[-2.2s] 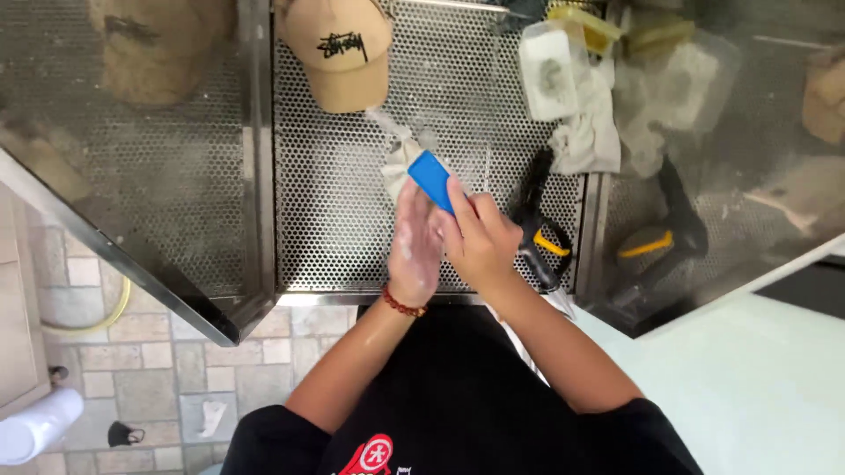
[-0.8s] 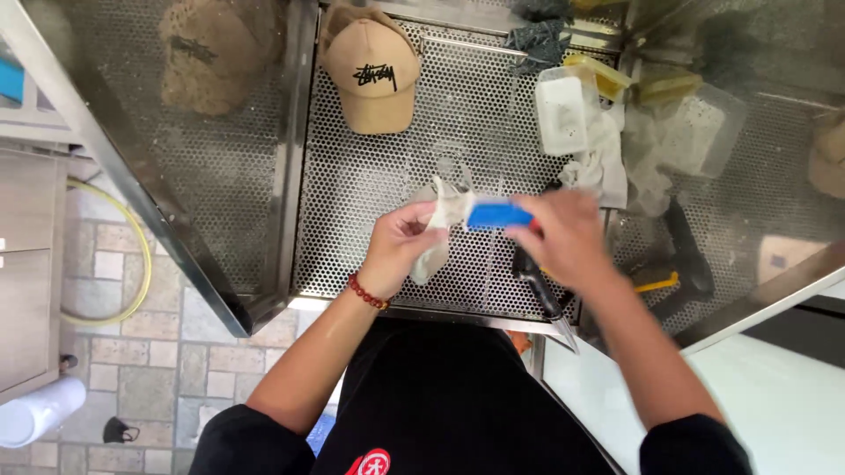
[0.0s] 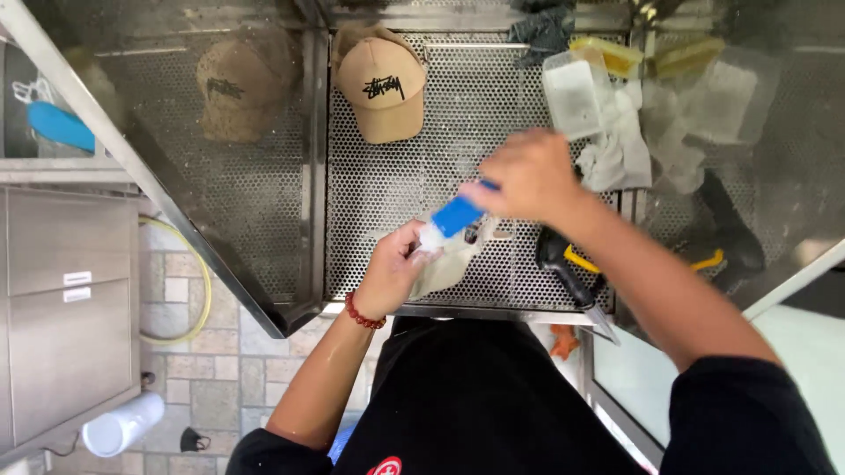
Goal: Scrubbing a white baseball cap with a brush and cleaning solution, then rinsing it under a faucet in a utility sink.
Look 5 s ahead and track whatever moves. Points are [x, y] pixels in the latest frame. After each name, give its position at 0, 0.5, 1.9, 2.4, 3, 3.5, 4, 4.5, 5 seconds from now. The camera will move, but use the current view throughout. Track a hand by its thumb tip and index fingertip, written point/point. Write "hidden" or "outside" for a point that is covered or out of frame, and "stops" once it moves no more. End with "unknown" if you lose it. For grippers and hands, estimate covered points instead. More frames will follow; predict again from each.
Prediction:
white baseball cap: [449, 261] [436, 259] [197, 235] [203, 77] [282, 95] [310, 98] [294, 154] [303, 148] [294, 100]
blue scrub brush with red handle: [457, 216] [431, 206] [540, 157] [540, 157] hidden hidden hidden hidden hidden
left hand: [432, 255]/[441, 241] [421, 255]/[421, 244] [94, 249]/[69, 237] [131, 96]/[123, 89] outside [273, 29]/[277, 34] [318, 43]/[323, 51] [304, 36]/[313, 47] [305, 49]/[315, 60]
right hand: [465, 193]/[506, 188] [436, 186]/[469, 181] [268, 175]/[267, 173] [247, 53]/[258, 48] [312, 114]/[323, 108] [321, 120]/[334, 115] [310, 133]/[318, 130] [315, 141]/[325, 138] [283, 100]/[298, 94]

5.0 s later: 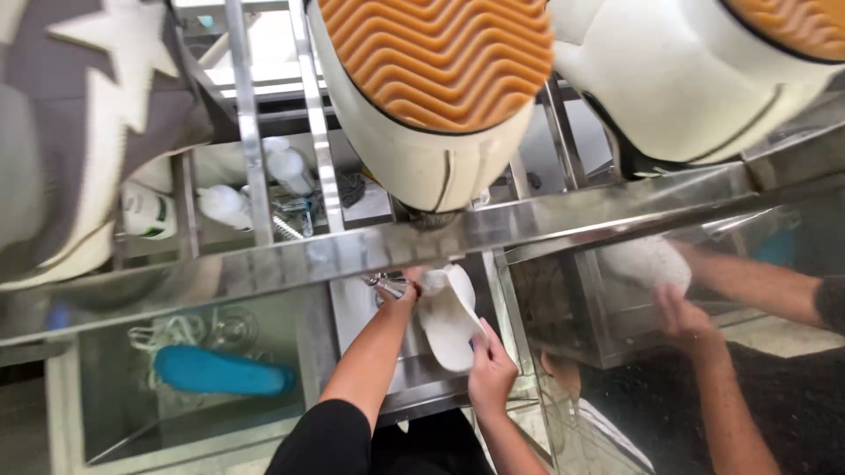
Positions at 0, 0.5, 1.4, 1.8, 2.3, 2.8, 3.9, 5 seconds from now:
white baseball cap: [449, 314] [419, 302] [430, 284] [420, 278] [418, 272] [428, 305] [428, 303] [426, 289]
left hand: [416, 250]/[424, 255] [395, 277]/[408, 273] [393, 292]/[401, 286] [383, 277]/[390, 281] [420, 297]/[405, 276] [410, 266]/[397, 254] [387, 272]/[392, 261] [387, 279]/[405, 282]
right hand: [477, 336]/[484, 321] [449, 362]/[436, 341] [459, 260]/[456, 255] [438, 273]/[430, 267] [421, 281]/[420, 266] [440, 330]/[431, 312] [439, 296]/[432, 291] [405, 307]/[400, 295]

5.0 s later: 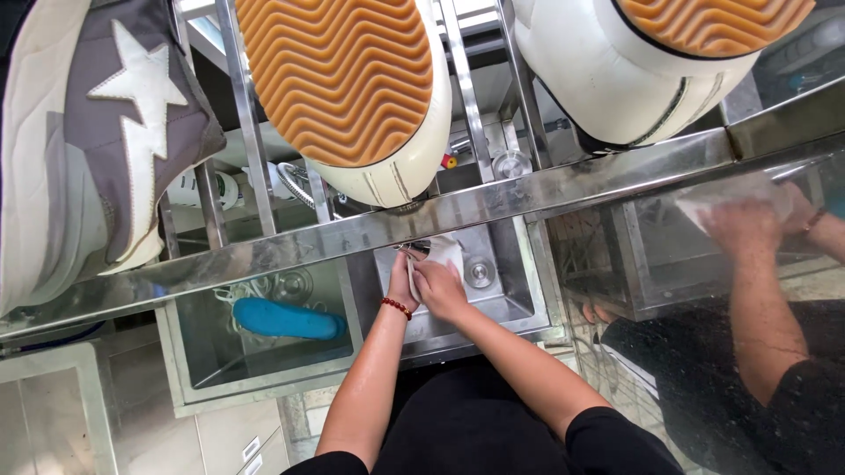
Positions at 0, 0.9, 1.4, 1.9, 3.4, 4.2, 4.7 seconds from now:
white baseball cap: [438, 257] [453, 252] [455, 260] [439, 261] [458, 260] [452, 272] [443, 276]
left hand: [403, 248]/[421, 251] [423, 256]/[425, 251] [429, 259]/[434, 259] [426, 272]/[428, 256] [427, 248]/[427, 247] [397, 254]/[408, 245] [398, 260]/[412, 250]
right hand: [415, 273]/[413, 263] [465, 257]/[466, 250] [465, 272]/[467, 257] [463, 256]/[463, 246] [467, 284]/[465, 258] [483, 280]/[480, 273] [468, 281]/[464, 265]

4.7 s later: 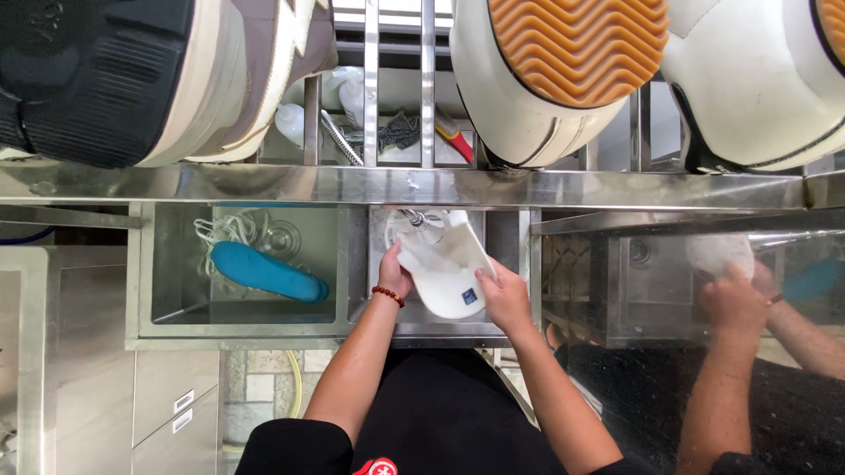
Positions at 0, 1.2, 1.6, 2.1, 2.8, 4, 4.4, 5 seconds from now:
white baseball cap: [444, 264] [475, 255] [462, 254] [434, 253] [438, 255] [494, 257] [485, 263] [490, 264]
left hand: [398, 239]/[414, 232] [450, 237]/[444, 228] [424, 239]/[431, 233] [398, 241]/[402, 232] [387, 240]/[391, 241] [445, 235]/[441, 234] [441, 240]/[429, 242] [441, 248]/[446, 237]
right hand: [475, 273]/[473, 256] [520, 250]/[514, 251] [497, 260]/[499, 257] [476, 256]/[476, 243] [492, 249]/[489, 245] [553, 268]/[551, 255] [544, 273]/[540, 260] [543, 273]/[537, 263]

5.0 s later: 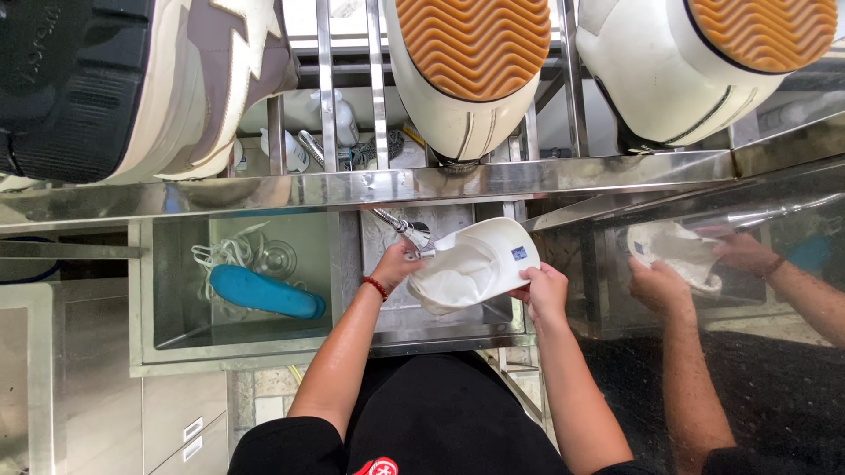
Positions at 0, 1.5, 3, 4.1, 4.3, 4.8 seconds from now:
white baseball cap: [473, 267] [469, 261] [430, 265] [393, 260] [389, 262] [397, 265]
left hand: [424, 256]/[427, 245] [425, 240]/[430, 236] [404, 255]/[411, 244] [346, 251]/[352, 246] [348, 256]/[353, 251] [361, 264]/[375, 259]
right hand: [524, 270]/[518, 261] [520, 273]/[516, 263] [450, 247]/[452, 254] [436, 238]/[434, 242] [413, 255]/[413, 242] [417, 258]/[421, 239]

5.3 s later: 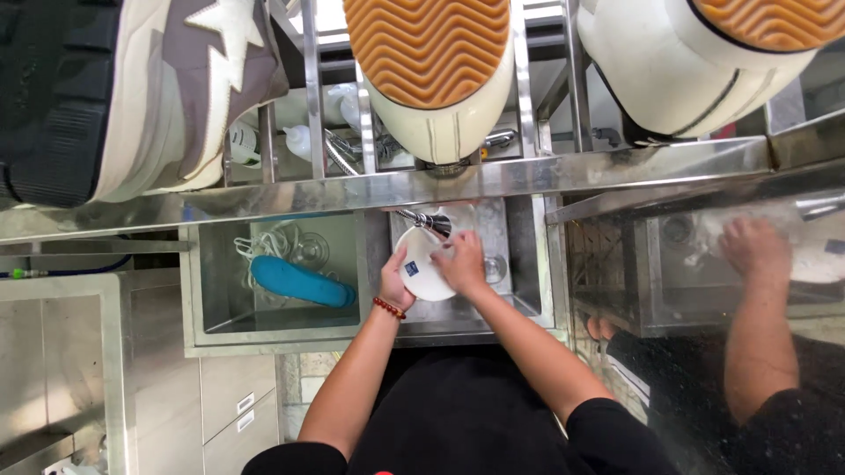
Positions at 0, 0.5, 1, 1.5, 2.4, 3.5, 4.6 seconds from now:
white baseball cap: [428, 261] [444, 271] [431, 262] [419, 264] [452, 254] [460, 267] [481, 266]
left hand: [402, 250]/[420, 241] [412, 259]/[423, 242] [398, 257]/[407, 239] [386, 261]/[389, 242] [429, 253]/[416, 246] [435, 249]/[453, 242] [386, 165]/[381, 165]
right hand: [441, 252]/[453, 244] [442, 256]/[460, 254] [448, 241]/[453, 237] [445, 257]/[453, 238] [465, 264]/[463, 254] [503, 240]/[486, 244] [507, 261]/[504, 242]

